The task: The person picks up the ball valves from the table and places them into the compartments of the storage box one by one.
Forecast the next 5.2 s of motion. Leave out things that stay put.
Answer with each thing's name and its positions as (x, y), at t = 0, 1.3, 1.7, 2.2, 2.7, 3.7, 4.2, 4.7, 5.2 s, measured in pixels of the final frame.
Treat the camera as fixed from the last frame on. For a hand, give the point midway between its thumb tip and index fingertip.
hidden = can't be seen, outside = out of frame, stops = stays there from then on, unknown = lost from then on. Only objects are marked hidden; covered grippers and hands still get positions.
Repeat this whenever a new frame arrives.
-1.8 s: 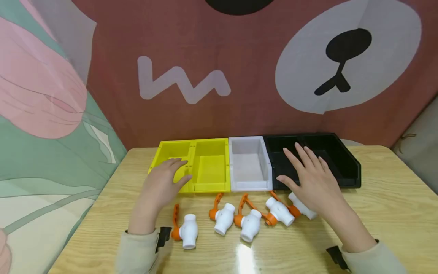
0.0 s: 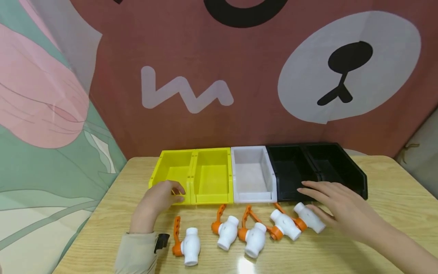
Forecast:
white ball valve with orange handle: (309, 218) (309, 218) (305, 218) (306, 219) (313, 222) (338, 220) (348, 211) (355, 195) (351, 183)
right hand: (304, 199) (296, 225) (297, 229) (298, 231) (303, 233) (328, 232) (338, 223) (347, 206) (345, 193)

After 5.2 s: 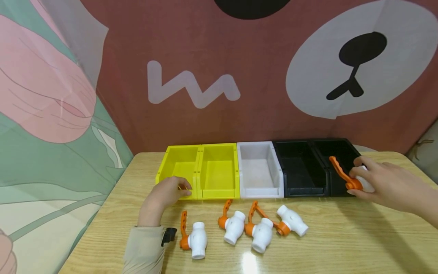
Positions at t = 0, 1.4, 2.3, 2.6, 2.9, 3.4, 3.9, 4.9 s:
white ball valve with orange handle: (361, 180) (344, 169) (338, 172) stops
right hand: (355, 190) (338, 175) (334, 175) (333, 174) (333, 173) (334, 172) (340, 175) (333, 186)

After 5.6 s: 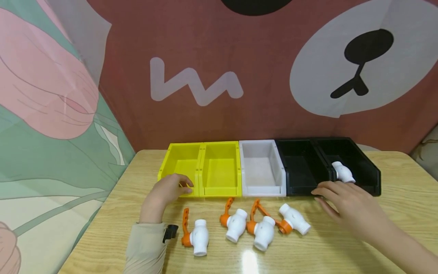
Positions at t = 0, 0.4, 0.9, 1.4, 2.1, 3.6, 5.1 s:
white ball valve with orange handle: (294, 219) (294, 219) (294, 219) (294, 219) (290, 221) (301, 220) (322, 192)
right hand: (317, 199) (309, 204) (294, 211) (283, 220) (280, 228) (294, 229) (314, 201)

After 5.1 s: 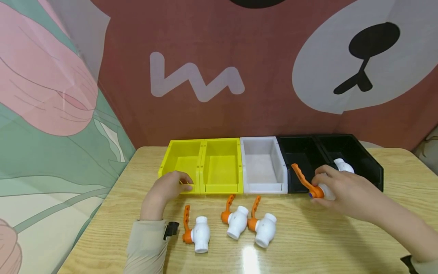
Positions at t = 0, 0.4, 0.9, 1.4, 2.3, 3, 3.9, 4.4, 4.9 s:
white ball valve with orange handle: (324, 190) (323, 180) (318, 170) (311, 165) (302, 165) (299, 169) stops
right hand: (315, 198) (314, 188) (310, 177) (303, 171) (296, 170) stops

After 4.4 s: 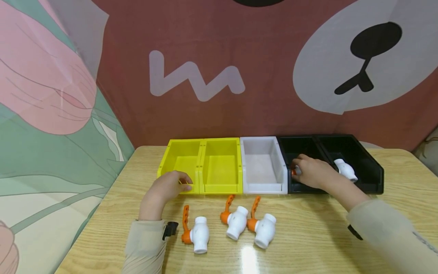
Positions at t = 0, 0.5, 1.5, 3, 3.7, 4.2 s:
right hand: (294, 172) (295, 169) (295, 176) (271, 210) (260, 227) (256, 233)

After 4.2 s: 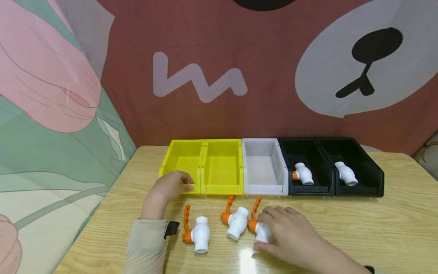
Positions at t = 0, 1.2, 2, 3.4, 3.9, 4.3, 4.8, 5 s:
white ball valve with orange handle: (264, 231) (264, 232) (265, 230) (266, 201) (265, 187) (262, 178) (261, 172) (260, 169)
right hand: (257, 234) (260, 236) (261, 233) (264, 202) (263, 188) (261, 180) (259, 176) (258, 173)

